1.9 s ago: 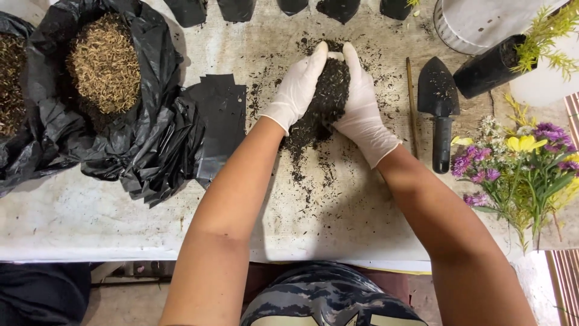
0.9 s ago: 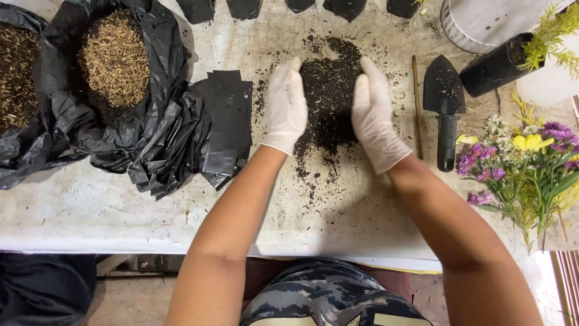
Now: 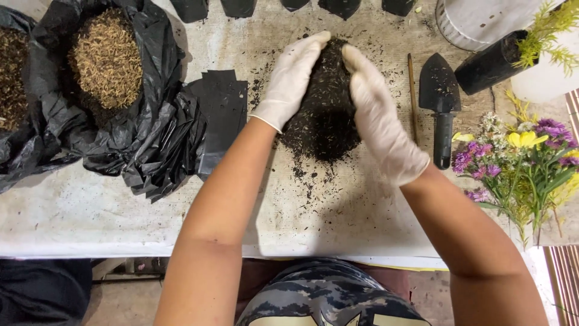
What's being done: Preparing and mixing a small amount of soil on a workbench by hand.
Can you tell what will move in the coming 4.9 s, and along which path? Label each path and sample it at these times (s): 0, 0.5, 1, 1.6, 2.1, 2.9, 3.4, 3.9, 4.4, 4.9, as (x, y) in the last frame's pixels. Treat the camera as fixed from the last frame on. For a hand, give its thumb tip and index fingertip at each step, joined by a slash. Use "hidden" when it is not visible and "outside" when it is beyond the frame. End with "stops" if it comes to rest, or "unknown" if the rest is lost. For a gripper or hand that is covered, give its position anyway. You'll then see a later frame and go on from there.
pile of dark soil mix: (326, 107) (319, 103) (336, 88) (327, 94) (331, 99) (319, 106) (325, 95) (332, 101) (324, 94) (332, 102)
left hand: (318, 44)/(329, 34) (328, 29)/(352, 57) (331, 52)/(336, 42) (280, 83)/(278, 67) (314, 44)/(319, 35) (325, 39)/(342, 38) (330, 44)/(342, 46) (329, 54)/(328, 26) (296, 56)/(306, 46) (331, 44)/(333, 29)
right hand: (359, 77)/(349, 45) (298, 141)/(359, 66) (330, 71)/(325, 50) (352, 37)/(345, 25) (347, 42)/(324, 34) (289, 155)/(348, 89) (312, 89)/(342, 41) (352, 90)/(329, 33) (347, 66)/(349, 46) (335, 55)/(346, 30)

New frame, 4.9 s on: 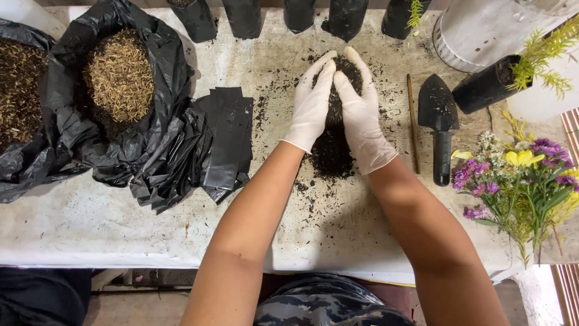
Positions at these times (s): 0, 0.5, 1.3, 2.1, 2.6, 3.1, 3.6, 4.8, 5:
left hand: (334, 65)/(336, 52) (326, 62)/(340, 53) (345, 73)/(340, 73) (305, 77)/(314, 68) (329, 65)/(334, 56) (331, 51)/(345, 44) (341, 70)/(348, 74) (306, 79)/(306, 67) (292, 66)/(315, 55)
right hand: (337, 76)/(348, 53) (339, 130)/(345, 85) (318, 111)/(335, 67) (344, 70)/(345, 62) (335, 72)/(339, 57) (310, 164)/(352, 98) (310, 127)/(352, 66) (338, 67)/(322, 63) (350, 59)/(321, 57)

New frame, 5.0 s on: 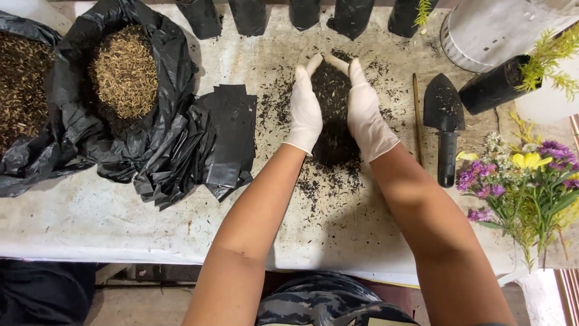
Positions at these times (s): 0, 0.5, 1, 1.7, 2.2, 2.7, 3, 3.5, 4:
pile of dark soil mix: (334, 110) (331, 129) (318, 124) (330, 115) (335, 122) (328, 118) (335, 113) (340, 122) (328, 117)
left hand: (297, 66)/(320, 54) (332, 79)/(344, 58) (339, 55)/(339, 53) (340, 75)/(340, 68) (332, 80)/(337, 50) (298, 79)/(314, 82) (308, 71)/(329, 64) (339, 67)/(337, 57) (325, 52)/(340, 53)
right hand: (356, 60)/(326, 56) (341, 91)/(339, 75) (299, 164)/(352, 98) (330, 100)/(345, 63) (346, 119)/(343, 68) (359, 95)/(360, 75) (364, 81)/(352, 67) (355, 72)/(365, 61) (316, 181)/(370, 99)

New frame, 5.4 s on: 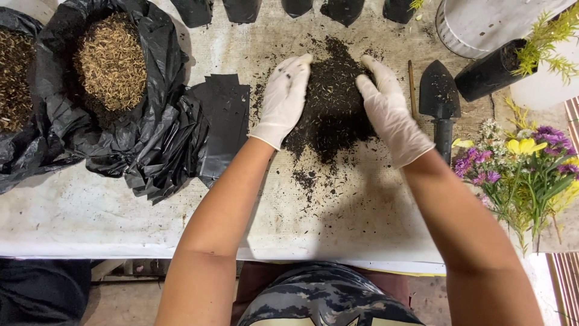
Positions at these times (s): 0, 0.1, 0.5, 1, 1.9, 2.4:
pile of dark soil mix: (331, 104) (327, 104) (331, 110) (330, 117) (335, 98) (328, 114)
left hand: (307, 67)/(313, 56) (298, 67)/(306, 55) (321, 51)/(336, 40) (330, 55)/(348, 32) (331, 55)/(340, 46) (314, 75)/(292, 38)
right hand: (373, 82)/(356, 60) (391, 75)/(355, 69) (349, 60)/(349, 41) (340, 79)/(340, 49) (328, 77)/(323, 53) (325, 76)/(326, 63)

